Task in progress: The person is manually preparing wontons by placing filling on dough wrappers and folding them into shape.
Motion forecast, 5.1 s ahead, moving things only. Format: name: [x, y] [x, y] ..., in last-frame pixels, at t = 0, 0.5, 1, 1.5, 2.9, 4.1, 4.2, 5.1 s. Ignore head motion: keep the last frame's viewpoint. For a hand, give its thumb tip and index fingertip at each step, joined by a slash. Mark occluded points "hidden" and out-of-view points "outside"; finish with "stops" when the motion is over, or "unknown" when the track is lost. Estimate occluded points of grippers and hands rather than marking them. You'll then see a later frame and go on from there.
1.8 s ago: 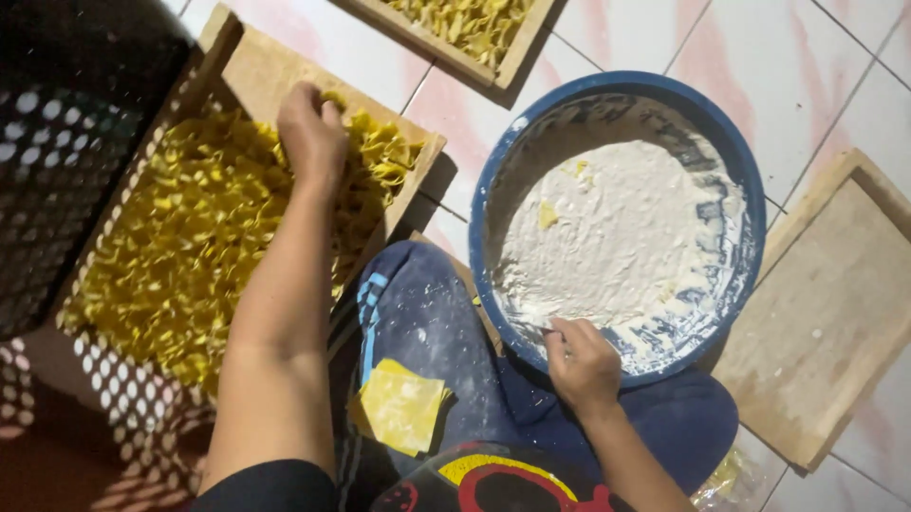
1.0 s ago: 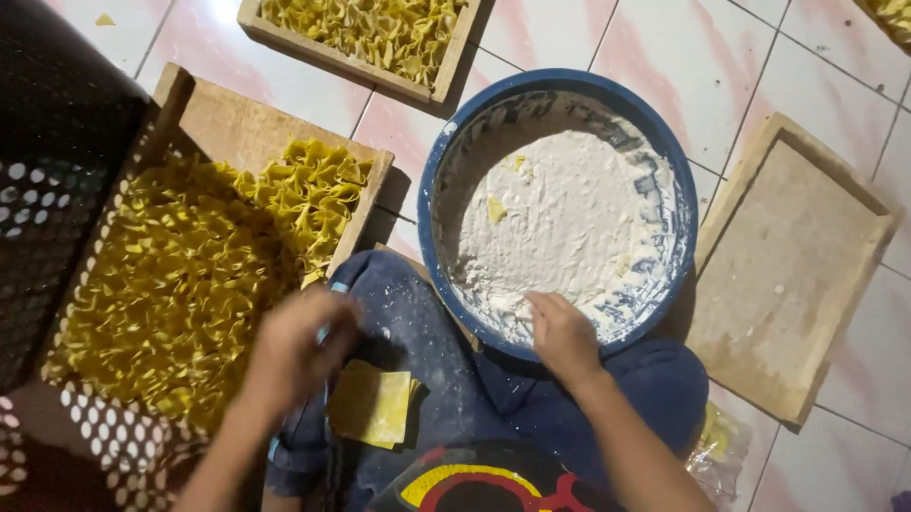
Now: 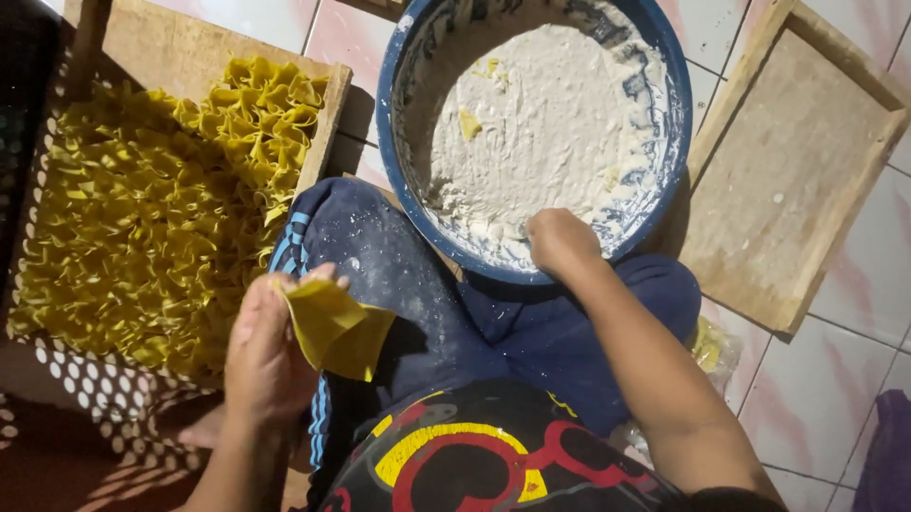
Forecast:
metal fork: [522, 235] [474, 244] [512, 245] [483, 276] [486, 271] [459, 229] [457, 227] [478, 223]
yellow wonton wrapper: [322, 319] [408, 251] [420, 231] [457, 290] [481, 280] [162, 68] [161, 59] hidden
left hand: [277, 293]/[294, 293] [380, 225]/[391, 225] [368, 208]/[404, 198] [452, 226]/[476, 244] [478, 287]/[481, 282] [142, 72]/[139, 70] [138, 62]/[135, 47] [238, 226]/[238, 210]
right hand: [544, 242]/[536, 245] [502, 263]/[493, 252] [523, 265]/[519, 252] [466, 273]/[466, 264] [485, 281]/[485, 258] [471, 233]/[463, 225] [469, 231]/[461, 224] [470, 227]/[469, 219]

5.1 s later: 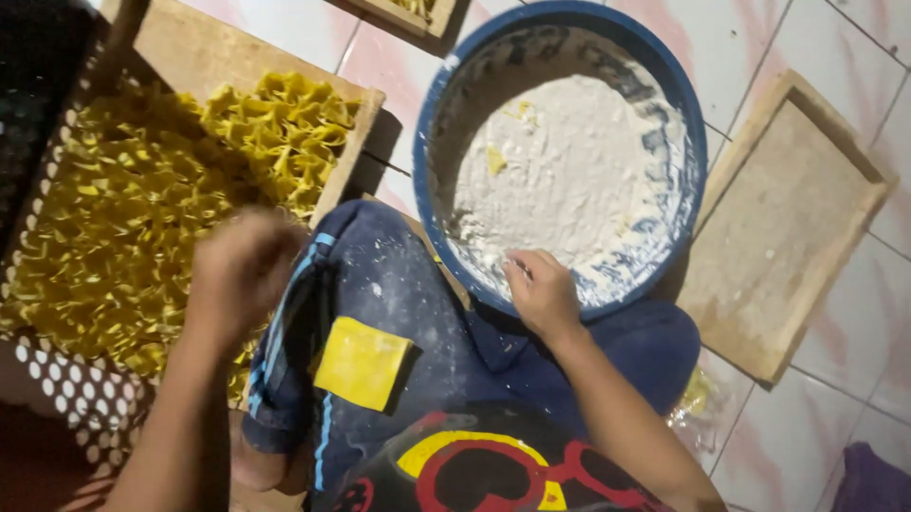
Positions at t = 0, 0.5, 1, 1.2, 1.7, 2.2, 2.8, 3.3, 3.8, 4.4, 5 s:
metal fork: [515, 263] [533, 263] [542, 270] [544, 274] [515, 283] [537, 308] [544, 304] [512, 340] [562, 295] [513, 314] [496, 275]
yellow wonton wrapper: [363, 363] [376, 366] [346, 326] [365, 307] [487, 279] [483, 280] [484, 301] [490, 303] [516, 313] [499, 316] [223, 84]
left hand: [297, 251]/[301, 236] [393, 421]/[403, 409] [325, 325]/[333, 312] [315, 307]/[347, 282] [453, 265]/[480, 265] [448, 255]/[485, 254] [484, 299]/[500, 279] [502, 320]/[503, 295] [518, 323]/[511, 303] [505, 331]/[512, 307] [222, 83]/[205, 79]
right hand: [507, 266]/[507, 258] [556, 268]/[550, 269] [553, 279]/[545, 285] [550, 281]/[542, 279] [528, 306]/[529, 293] [531, 317]/[539, 300] [531, 307]/[532, 303] [528, 326]/[514, 324] [551, 318]/[544, 321] [515, 312]/[506, 310] [501, 277]/[499, 265]

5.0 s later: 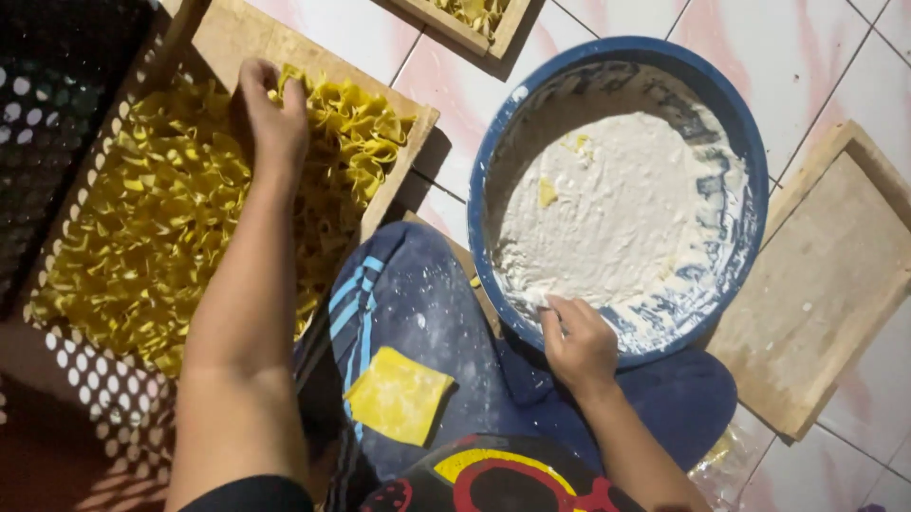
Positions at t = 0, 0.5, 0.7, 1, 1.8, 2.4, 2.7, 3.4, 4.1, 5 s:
metal fork: [545, 309] [547, 303] [558, 293] [566, 292] [565, 291] [563, 312] [559, 327] [587, 371] [617, 398] [633, 375]
yellow wonton wrapper: [399, 394] [399, 394] [399, 394] [399, 394] [416, 390] [387, 330] [520, 310] [562, 318] [563, 338] [581, 346]
left hand: [292, 83]/[278, 77] [294, 82]/[295, 82] [327, 119]/[319, 94] [421, 441]/[425, 409] [435, 448]/[439, 434] [335, 325]/[376, 308] [496, 295]/[515, 287] [556, 310]/[570, 316] [572, 360]/[577, 326] [594, 370]/[597, 350]
right hand: [549, 312]/[549, 299] [551, 308]/[547, 294] [566, 304]/[563, 285] [588, 302]/[581, 281] [595, 309]/[577, 301] [583, 328]/[573, 316] [571, 350]/[573, 334] [596, 354]/[593, 361] [609, 384]/[603, 383] [597, 374]/[610, 360]

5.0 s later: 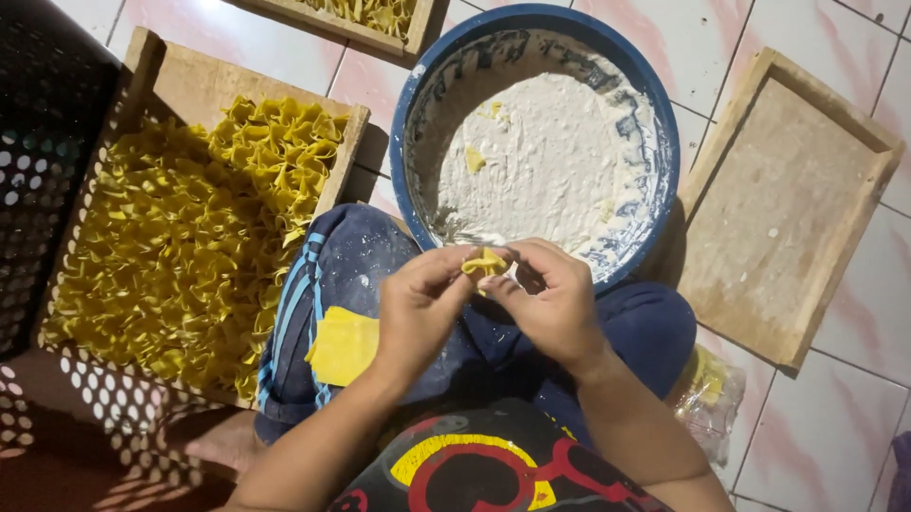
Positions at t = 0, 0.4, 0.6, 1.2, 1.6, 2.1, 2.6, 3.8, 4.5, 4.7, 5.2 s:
metal fork: [514, 269] [460, 254] [459, 233] [461, 251] [462, 236] [478, 226] [483, 245] [470, 265] [485, 287] [477, 294] [502, 251]
yellow wonton wrapper: [484, 265] [464, 264] [378, 224] [193, 105] hidden hidden hidden hidden hidden hidden hidden
yellow wonton wrapper: [344, 346] [344, 346] [344, 346] [344, 346] [344, 346] [357, 338] [324, 317] [454, 253] [461, 271] [460, 271] [474, 280]
left hand: [486, 275]/[482, 255] [466, 285]/[462, 269] [385, 231]/[373, 212] [175, 99]/[169, 93] [200, 114]/[189, 103] [356, 385]/[364, 370] [287, 317]/[303, 309] [419, 229]/[451, 243] [464, 281]/[467, 262] stops
right hand: [483, 275]/[490, 259] [461, 260]/[457, 259] [462, 250]/[465, 238] [468, 253]/[464, 243] [464, 242]/[462, 230] [509, 238]/[499, 240] [495, 255]/[491, 249] [472, 259]/[471, 259] [478, 279]/[472, 281] [474, 283]/[464, 276] [496, 272]/[491, 257]

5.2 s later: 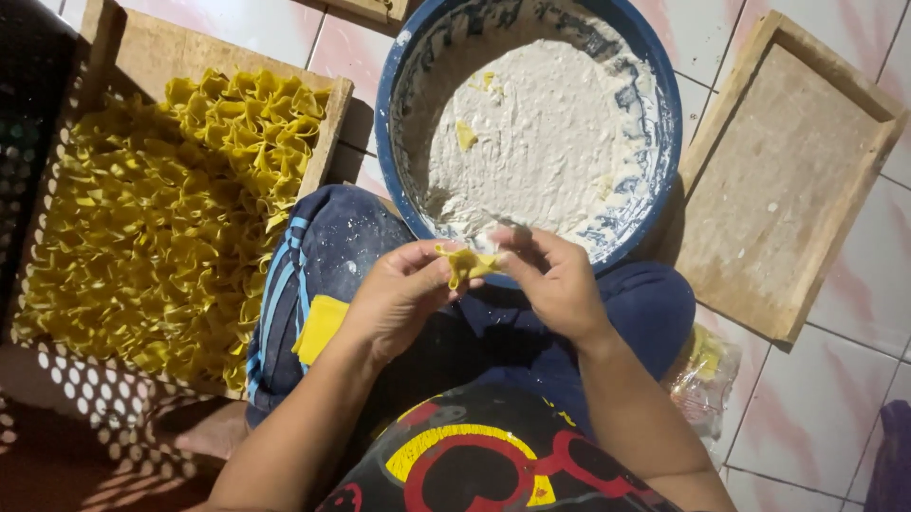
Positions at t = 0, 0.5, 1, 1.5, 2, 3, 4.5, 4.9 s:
metal fork: [498, 233] [505, 264] [464, 229] [479, 230] [471, 227] [494, 231] [470, 258] [505, 250]
yellow wonton wrapper: [470, 265] [479, 263] [431, 249] [207, 71] [230, 65] [211, 60] stops
yellow wonton wrapper: [322, 329] [322, 329] [322, 329] [322, 329] [322, 329] [336, 336] [443, 243] [415, 230]
left hand: [458, 263]/[461, 248] [470, 277]/[472, 247] [430, 259]/[435, 231] [192, 68]/[183, 61] [211, 65]/[212, 60] [338, 370]/[339, 354] [390, 216]/[427, 212] [361, 210]/[394, 208]
right hand: [492, 256]/[487, 240] [471, 269]/[487, 256] [463, 257]/[470, 231] [490, 235]/[484, 223] [486, 232]/[479, 218] [519, 243]/[513, 247] [486, 271]/[476, 275] [520, 270]/[516, 276]

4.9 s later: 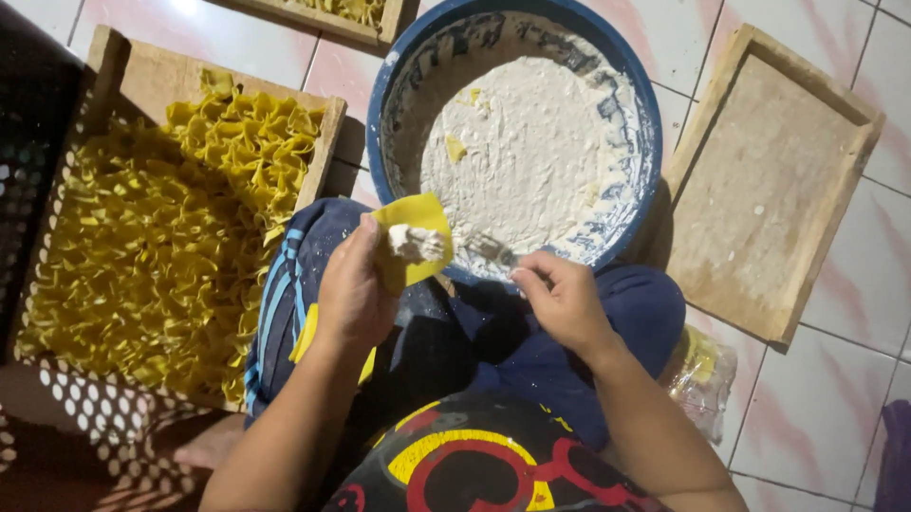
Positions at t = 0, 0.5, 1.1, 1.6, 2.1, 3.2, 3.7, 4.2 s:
metal fork: [501, 256] [462, 278] [471, 289] [512, 245] [467, 277] [444, 246] [456, 207] [453, 228]
yellow wonton wrapper: [413, 239] [454, 268] [453, 270] [468, 281] [452, 261] [191, 85] hidden hidden
left hand: [361, 221]/[393, 219] [439, 237]/[467, 273] [459, 276]/[466, 256] [463, 282]/[463, 262] [453, 300]/[472, 276] [170, 84]/[174, 77] [219, 193]/[222, 189] [334, 396]/[344, 378]
right hand: [516, 275]/[512, 281] [458, 278]/[460, 262] [462, 275]/[454, 274] [491, 269]/[488, 271] [462, 275]/[460, 264] [450, 250]/[445, 235] [471, 229]/[461, 204] [481, 238]/[464, 227]

